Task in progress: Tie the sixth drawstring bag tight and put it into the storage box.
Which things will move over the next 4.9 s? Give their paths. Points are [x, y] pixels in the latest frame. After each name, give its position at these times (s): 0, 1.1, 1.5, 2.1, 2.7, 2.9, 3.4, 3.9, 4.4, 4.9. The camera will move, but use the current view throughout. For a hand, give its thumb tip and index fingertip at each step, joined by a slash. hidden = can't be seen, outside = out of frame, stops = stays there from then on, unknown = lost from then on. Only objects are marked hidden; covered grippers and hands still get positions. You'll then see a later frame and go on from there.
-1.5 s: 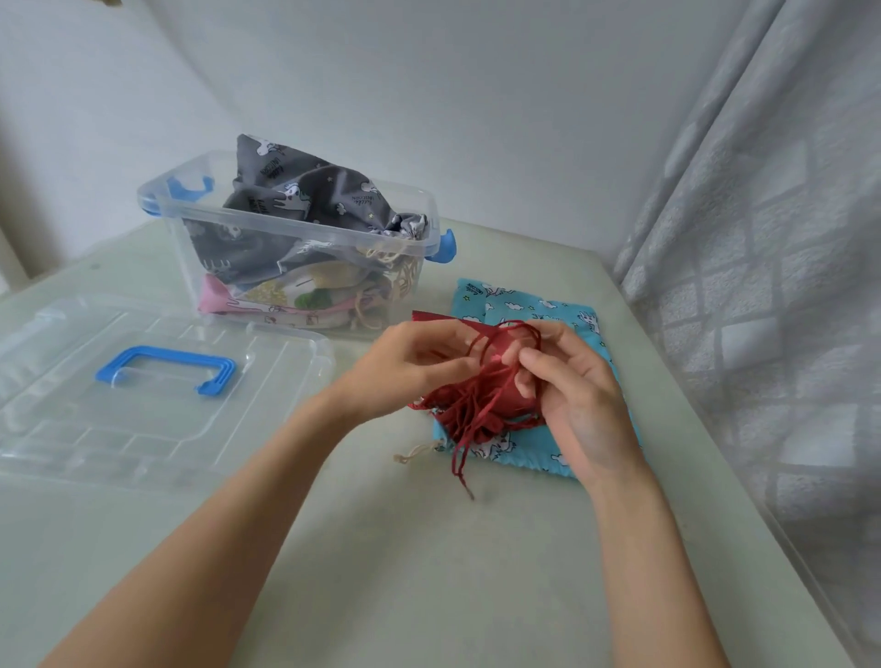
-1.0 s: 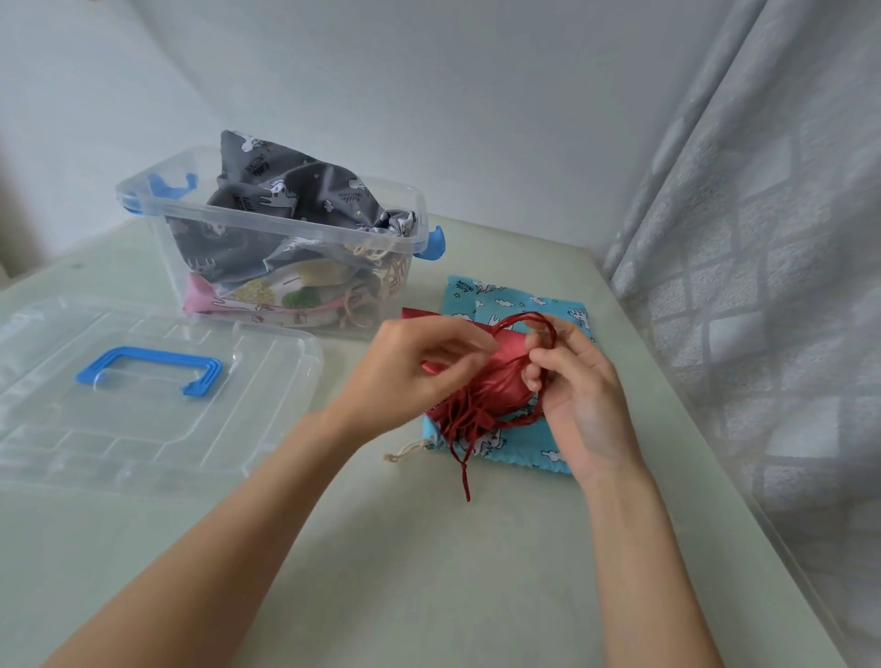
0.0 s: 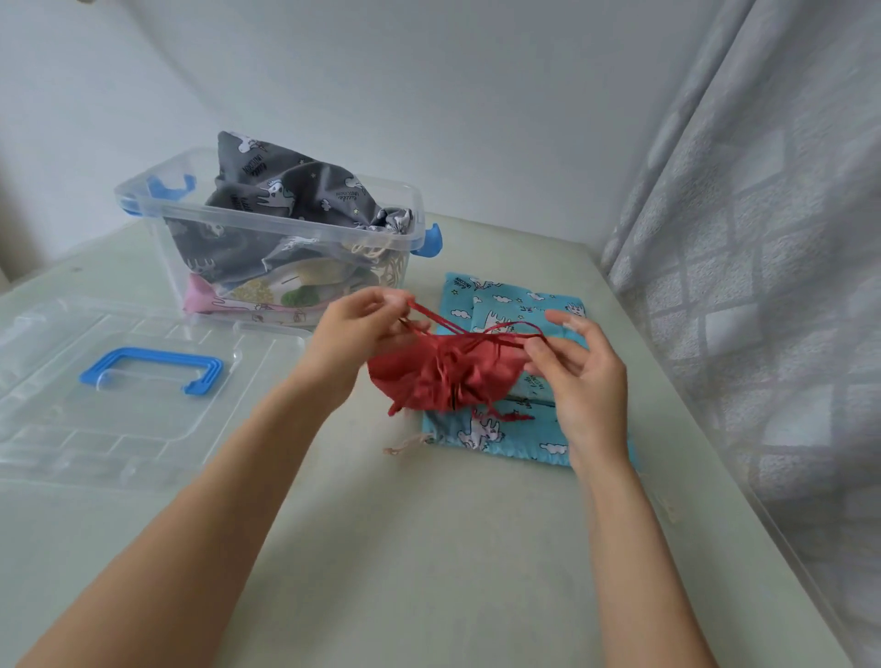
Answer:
left hand: [401, 300]/[413, 301] [404, 267]/[414, 266] [381, 297]/[389, 290] [427, 355]/[419, 349] [412, 403]/[418, 399] [413, 406]/[418, 403] [414, 383]/[388, 409] [409, 369]/[398, 395] [436, 376]/[469, 335] [447, 396]/[474, 359]
right hand: [527, 336]/[543, 313] [429, 414]/[434, 395] [497, 380]/[478, 368] [522, 383]/[523, 388] [491, 414]/[496, 420] [510, 375]/[527, 401] [459, 360]/[442, 373] [460, 379]/[447, 371] [445, 380]/[443, 390] [440, 367]/[440, 404]

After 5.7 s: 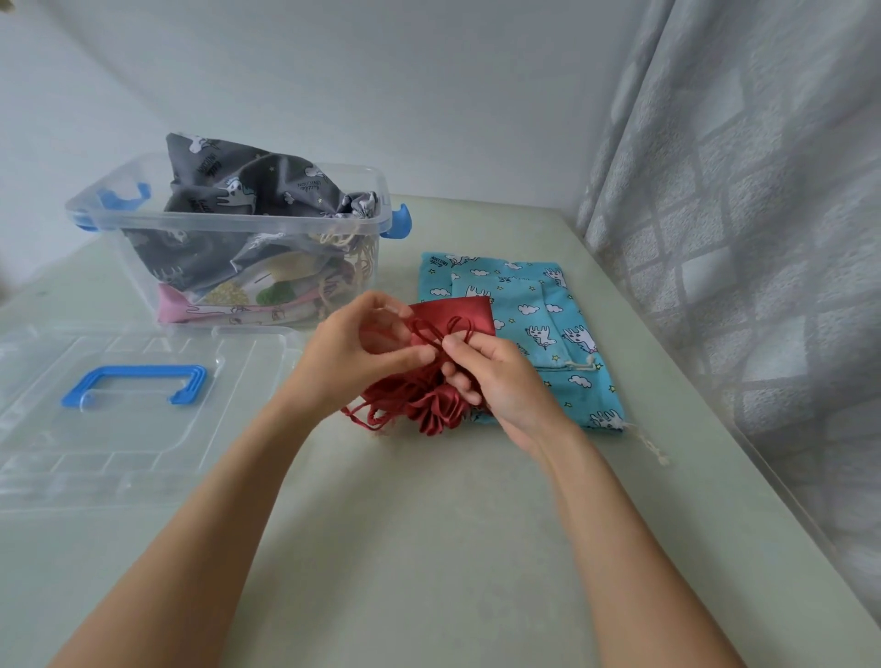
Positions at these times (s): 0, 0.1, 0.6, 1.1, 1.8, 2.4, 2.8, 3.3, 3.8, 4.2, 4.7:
red satin drawstring bag: [432, 358] [429, 353] [425, 352] [418, 356] [421, 357] [429, 340] [433, 323] [435, 341] [431, 285] [230, 34] [217, 169]
left hand: [433, 354]/[415, 325] [440, 379]/[415, 339] [432, 368]/[435, 361] [420, 336]/[438, 349] [401, 324]/[402, 332] [376, 317]/[373, 320] [379, 324]/[378, 324] [374, 307]/[371, 285] [370, 298]/[393, 267] [187, 116]/[178, 44] [154, 161]/[168, 146]
right hand: [442, 338]/[430, 359] [444, 337]/[424, 351] [442, 341]/[433, 350] [438, 349]/[434, 339] [477, 314]/[480, 318] [541, 303]/[538, 312] [558, 304]/[558, 317] [497, 330]/[514, 285] [466, 301]/[500, 236] [287, 39]/outside [271, 203]/[269, 176]

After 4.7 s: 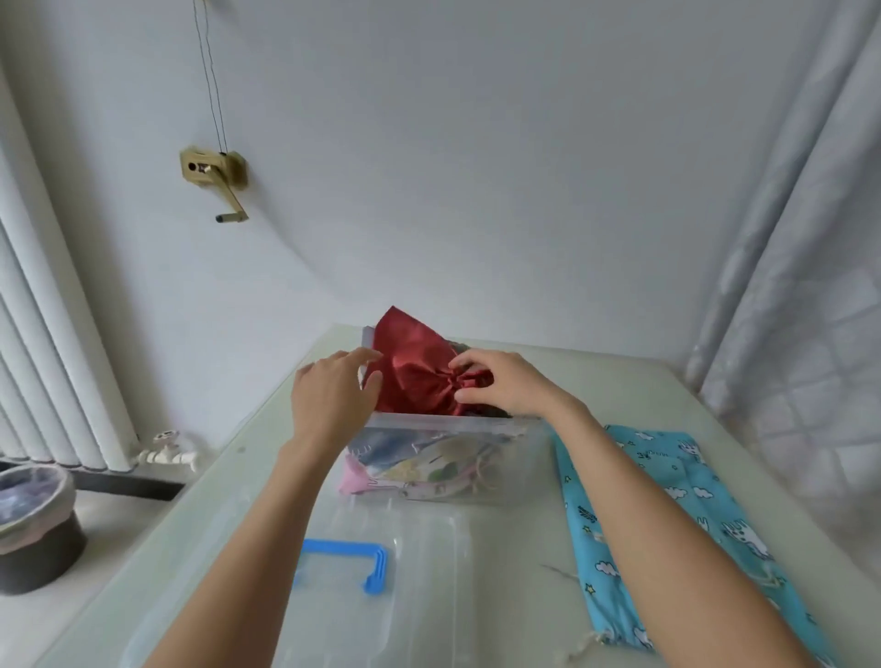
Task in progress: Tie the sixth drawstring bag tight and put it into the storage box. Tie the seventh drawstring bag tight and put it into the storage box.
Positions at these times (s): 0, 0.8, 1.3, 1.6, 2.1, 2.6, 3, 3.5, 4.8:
small teal unicorn-print drawstring bag: [706, 547] [706, 547] [706, 547] [708, 537] [722, 549] [726, 583] [718, 586] [725, 589] [682, 609]
left hand: [374, 366]/[380, 351] [629, 599]/[616, 575] [644, 584]/[613, 581] [615, 549]/[609, 533] [567, 481]/[577, 498] [576, 493]/[586, 513] [639, 567]/[600, 550] [645, 578]/[640, 555] [633, 510]/[659, 512]
right hand: [452, 395]/[447, 368] [720, 591]/[702, 578] [756, 571]/[747, 546] [738, 570]/[737, 560] [731, 561]/[726, 571] [792, 523]/[809, 567] [773, 520]/[778, 558] [805, 522]/[813, 566] [658, 552]/[657, 556]

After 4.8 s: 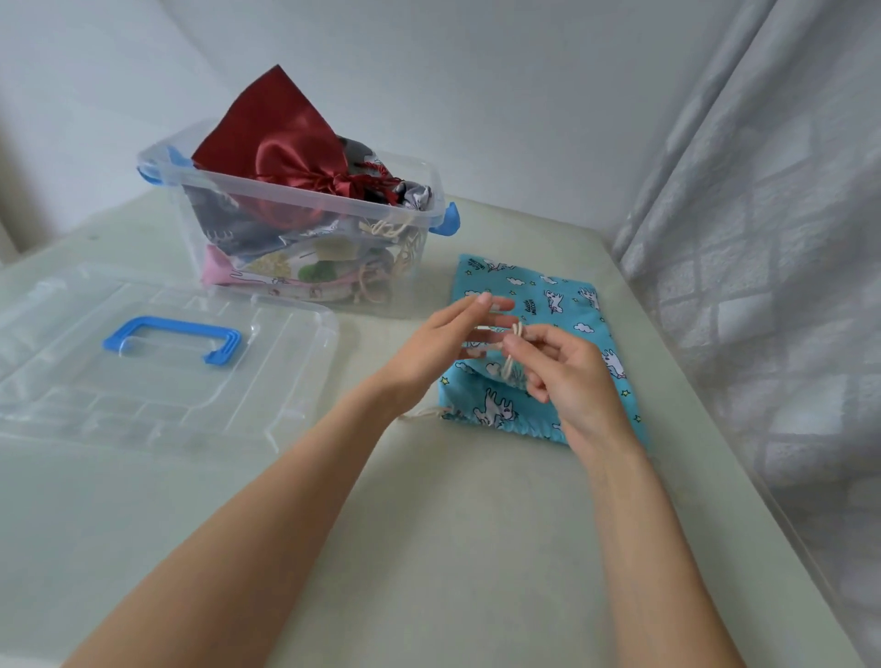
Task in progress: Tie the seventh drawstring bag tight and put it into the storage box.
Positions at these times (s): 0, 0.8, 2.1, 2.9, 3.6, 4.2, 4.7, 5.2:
small teal unicorn-print drawstring bag: [489, 351] [507, 364] [516, 351] [512, 359] [517, 359] [513, 356] [509, 365] [511, 376]
left hand: [490, 298]/[518, 307] [503, 370]/[521, 362] [473, 311]/[474, 313] [495, 379]/[492, 370] [500, 377]/[491, 371] [506, 368]/[488, 367] [510, 346]/[502, 368] [504, 383]/[535, 343]
right hand: [505, 338]/[502, 340] [526, 343]/[526, 339] [617, 365]/[619, 342] [505, 403]/[520, 400] [575, 335]/[540, 361] [531, 349]/[539, 380] [530, 347]/[515, 340] [517, 357]/[509, 358]

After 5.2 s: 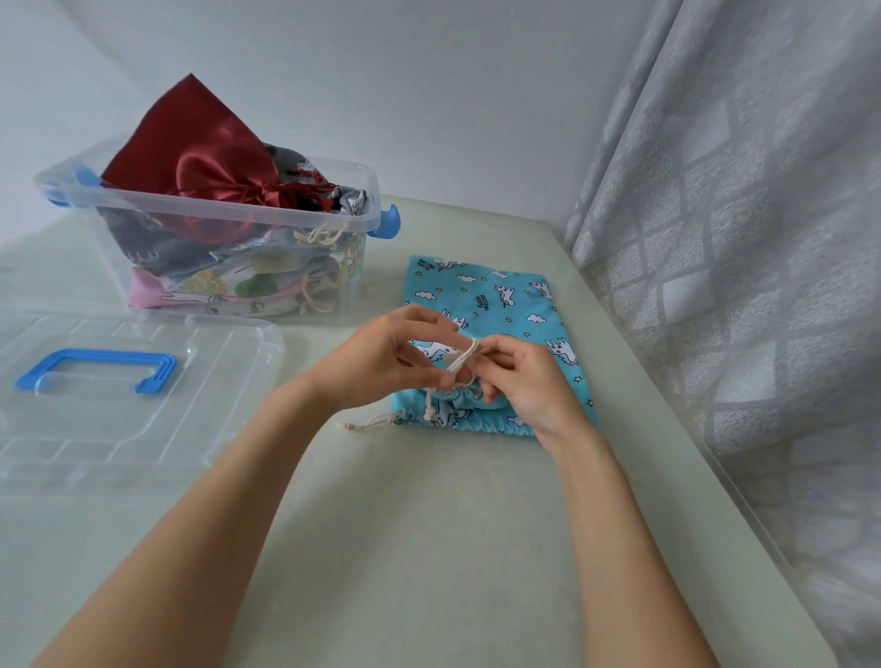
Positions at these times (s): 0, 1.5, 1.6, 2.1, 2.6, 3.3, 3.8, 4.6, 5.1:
small teal unicorn-print drawstring bag: [461, 375] [459, 375] [459, 378] [452, 382] [460, 376] [465, 367] [470, 374] [495, 404] [275, 143]
left hand: [452, 383]/[478, 340] [461, 360]/[457, 345] [456, 359]/[457, 345] [447, 357]/[445, 343] [451, 340]/[467, 329] [431, 329]/[444, 326] [446, 337]/[453, 331] [497, 370]/[492, 335] [203, 106]/[204, 52]
right hand: [465, 355]/[456, 357] [466, 349]/[457, 351] [464, 356]/[465, 354] [454, 347]/[460, 346] [457, 340]/[466, 331] [494, 338]/[508, 320] [511, 341]/[508, 321] [524, 399]/[537, 385] [339, 161]/[336, 128]

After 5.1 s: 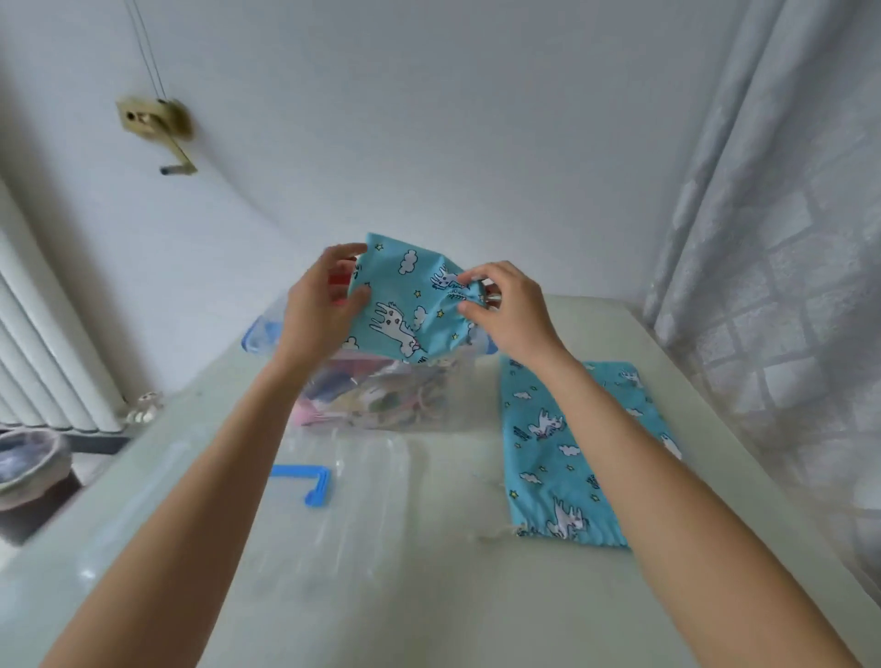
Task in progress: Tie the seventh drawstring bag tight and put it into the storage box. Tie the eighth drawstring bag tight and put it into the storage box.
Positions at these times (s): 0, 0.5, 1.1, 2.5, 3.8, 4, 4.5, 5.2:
small teal unicorn-print drawstring bag: [410, 300] [356, 323] [350, 329] stops
large teal unicorn-print drawstring bag: [578, 452] [578, 452] [578, 452] [586, 439] [578, 431] [575, 426] [575, 421] [587, 423]
left hand: [363, 285]/[365, 247] [366, 310]/[365, 274] [416, 321]/[428, 311] [461, 410]/[481, 451] [519, 485]/[512, 476] [490, 454]/[485, 452] [472, 447]/[467, 448] [466, 408]/[472, 390]
right hand: [458, 308]/[455, 283] [383, 311]/[379, 304] [457, 328]/[445, 322] [696, 508]/[711, 533] [619, 501]/[631, 501] [649, 485]/[649, 484] [678, 476]/[678, 479] [493, 424]/[499, 425]

